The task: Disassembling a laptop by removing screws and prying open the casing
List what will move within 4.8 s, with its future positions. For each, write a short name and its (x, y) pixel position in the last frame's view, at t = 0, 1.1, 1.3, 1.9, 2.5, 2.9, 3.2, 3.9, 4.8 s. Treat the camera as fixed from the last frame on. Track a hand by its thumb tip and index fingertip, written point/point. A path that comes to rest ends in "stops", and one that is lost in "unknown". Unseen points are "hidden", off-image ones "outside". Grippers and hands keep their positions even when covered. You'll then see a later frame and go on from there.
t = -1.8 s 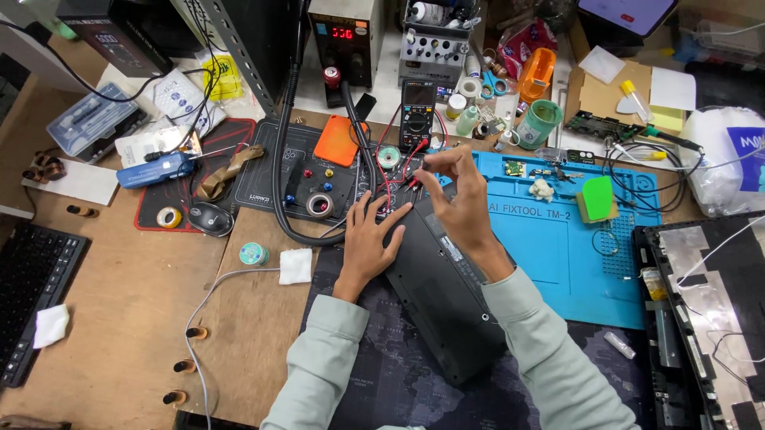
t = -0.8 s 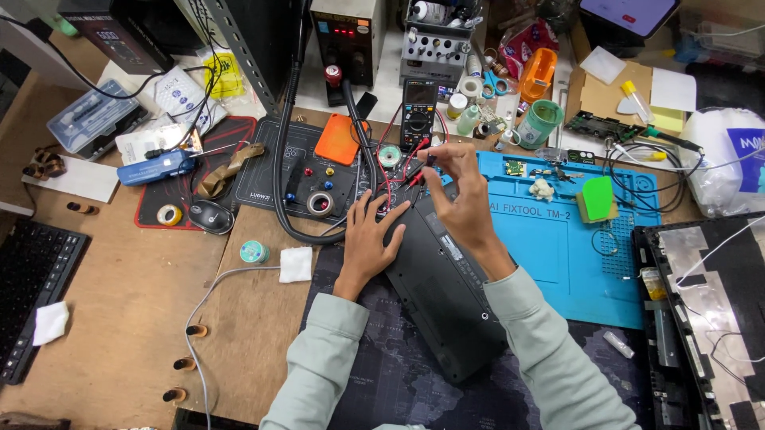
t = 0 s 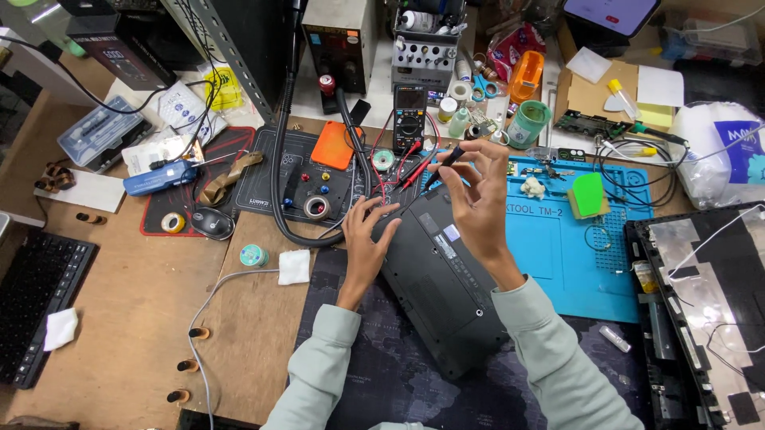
black laptop: (440, 279) (440, 279) (440, 279) (440, 279) (447, 286) (438, 277) (410, 250) (415, 247) (454, 274)
black precision screwdriver with blue cap: (438, 173) (482, 213) (482, 213) (482, 214) (495, 226) (543, 243) (545, 258) (530, 266) (561, 242)
left hand: (399, 221)/(398, 208) (437, 180)/(440, 180) (436, 175)/(441, 179) (430, 180)/(441, 176) (459, 199)/(431, 200) (415, 193)/(404, 196) (356, 186)/(351, 193) (354, 191)/(348, 198) (373, 254)/(359, 261)
right hand: (446, 168)/(462, 144) (490, 222)/(477, 205) (489, 223)/(476, 207) (489, 223)/(478, 208) (477, 233)/(491, 229) (524, 232)/(530, 225) (525, 248)/(516, 244) (505, 271)/(499, 253) (541, 246)/(536, 241)

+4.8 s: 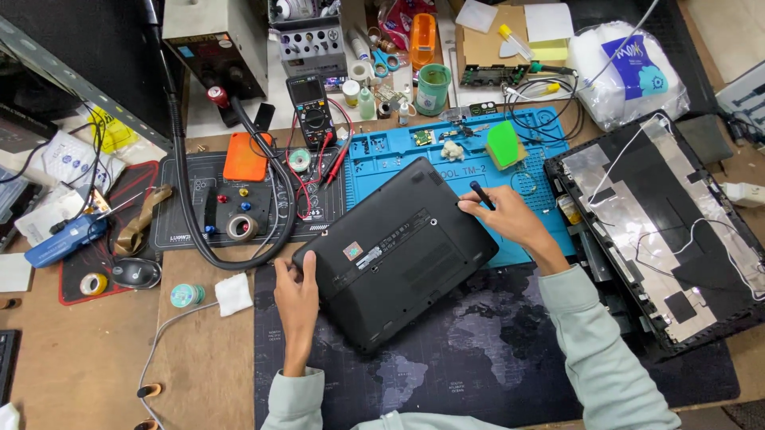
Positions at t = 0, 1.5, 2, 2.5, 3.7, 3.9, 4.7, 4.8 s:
black precision screwdriver with blue cap: (482, 196) (465, 170) (448, 180) (442, 189) (441, 179) (441, 186) stops
left hand: (308, 258)/(298, 268) (424, 229)/(417, 205) (432, 224)/(424, 214) stops
right hand: (463, 206)/(460, 202) (465, 172)/(488, 139) (447, 185)/(461, 159) (427, 194)/(451, 176) (442, 179)/(445, 169) (438, 187)/(452, 177) (443, 184)/(445, 177) (445, 181)/(444, 172)

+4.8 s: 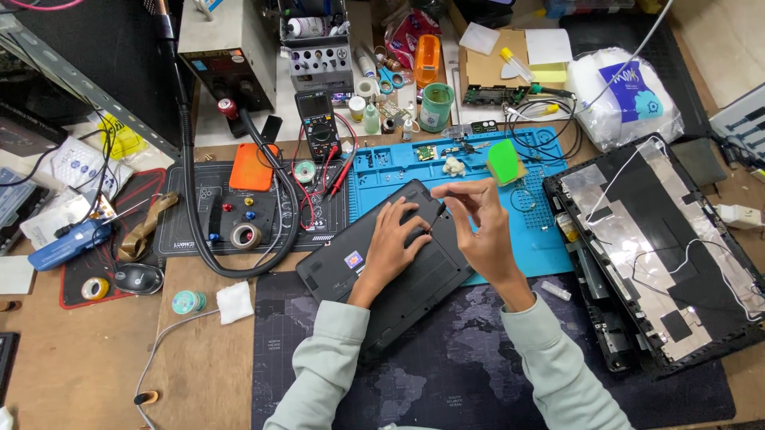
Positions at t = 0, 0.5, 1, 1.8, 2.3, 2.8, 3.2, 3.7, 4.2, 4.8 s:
black precision screwdriver with blue cap: (443, 204) (442, 202) (451, 201) (445, 201) (445, 208) (447, 204) (447, 202) (456, 198) (457, 205) (461, 202)
right hand: (451, 199)/(450, 190) (439, 204)/(450, 202) (446, 201)/(463, 193) (435, 206)/(448, 194) (440, 206)/(453, 200) (441, 205)/(457, 195) (449, 203)/(458, 190) (463, 196)/(477, 178) (467, 201)/(479, 185) (473, 199)/(490, 185)

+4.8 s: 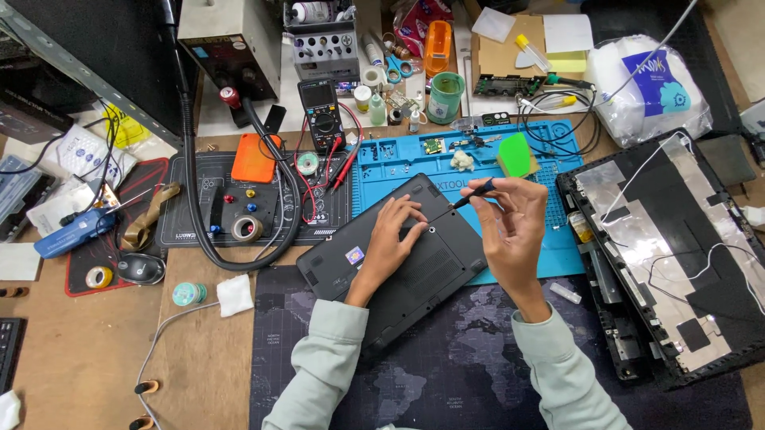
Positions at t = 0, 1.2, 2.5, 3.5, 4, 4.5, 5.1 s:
black precision screwdriver with blue cap: (465, 199) (507, 248) (503, 240) (489, 237) (486, 242) (507, 233) (534, 222)
left hand: (427, 224)/(424, 223) (475, 243)/(488, 236) (497, 259)/(506, 258) (493, 258)/(484, 257) (488, 254)/(478, 247) (464, 262)/(466, 258) (439, 227)/(445, 224)
right hand: (479, 196)/(497, 182) (513, 254)/(531, 239) (503, 248)/(513, 241) (484, 255)/(498, 243) (486, 254)/(496, 234) (517, 236)/(537, 216) (548, 224)/(591, 217)

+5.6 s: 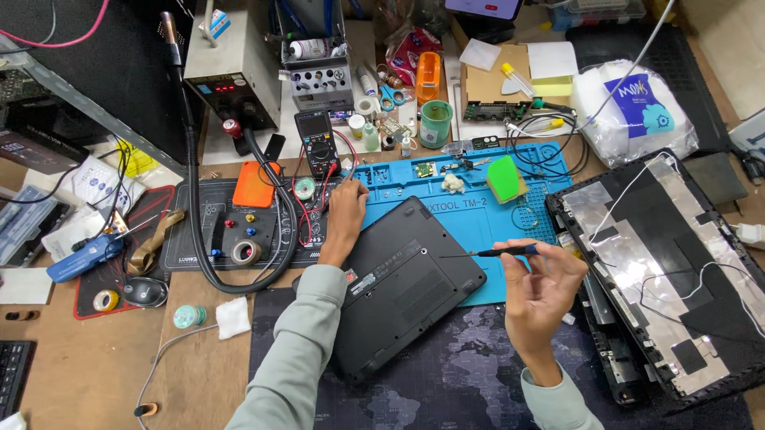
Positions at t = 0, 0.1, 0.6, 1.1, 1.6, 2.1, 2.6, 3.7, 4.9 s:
black precision screwdriver with blue cap: (496, 252) (494, 253) (416, 210) (300, 57) (283, 46) (294, 67) (311, 70) (295, 54) (267, 63)
left hand: (366, 194)/(366, 197) (365, 192)/(367, 192) (331, 204)/(344, 194) (341, 207)/(345, 199) (344, 206)/(346, 196) (345, 205)/(347, 197) stops
right hand: (508, 258)/(539, 251) (506, 260)/(537, 252) (420, 213)/(433, 188) (300, 61)/(300, 50) (284, 50)/(277, 40) (290, 72)/(299, 63) (318, 72)/(304, 64) (299, 61)/(298, 54) (274, 57)/(273, 51)

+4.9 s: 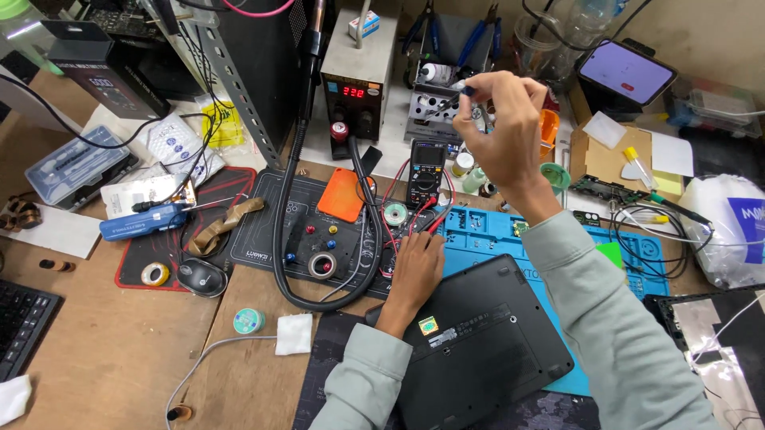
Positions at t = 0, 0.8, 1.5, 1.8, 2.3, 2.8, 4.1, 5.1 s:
black laptop: (473, 342) (473, 342) (473, 342) (473, 342) (473, 342) (473, 342) (465, 347) (489, 360)
black precision screwdriver with blue cap: (455, 100) (436, 102) (433, 114) hidden hidden hidden hidden hidden
left hand: (440, 248)/(441, 246) (440, 247)/(441, 243) (441, 247)/(444, 244) (440, 245)/(443, 242) (440, 246)/(442, 244) (443, 250)/(446, 248) (457, 273)/(443, 272) (443, 401)/(451, 423)
right hand: (465, 97)/(468, 91) (438, 103)/(440, 98) (432, 117)/(430, 110) (423, 121)/(431, 118) (413, 152)/(437, 132) (463, 308)/(467, 300) outside/(525, 396) (505, 300)/(495, 284)

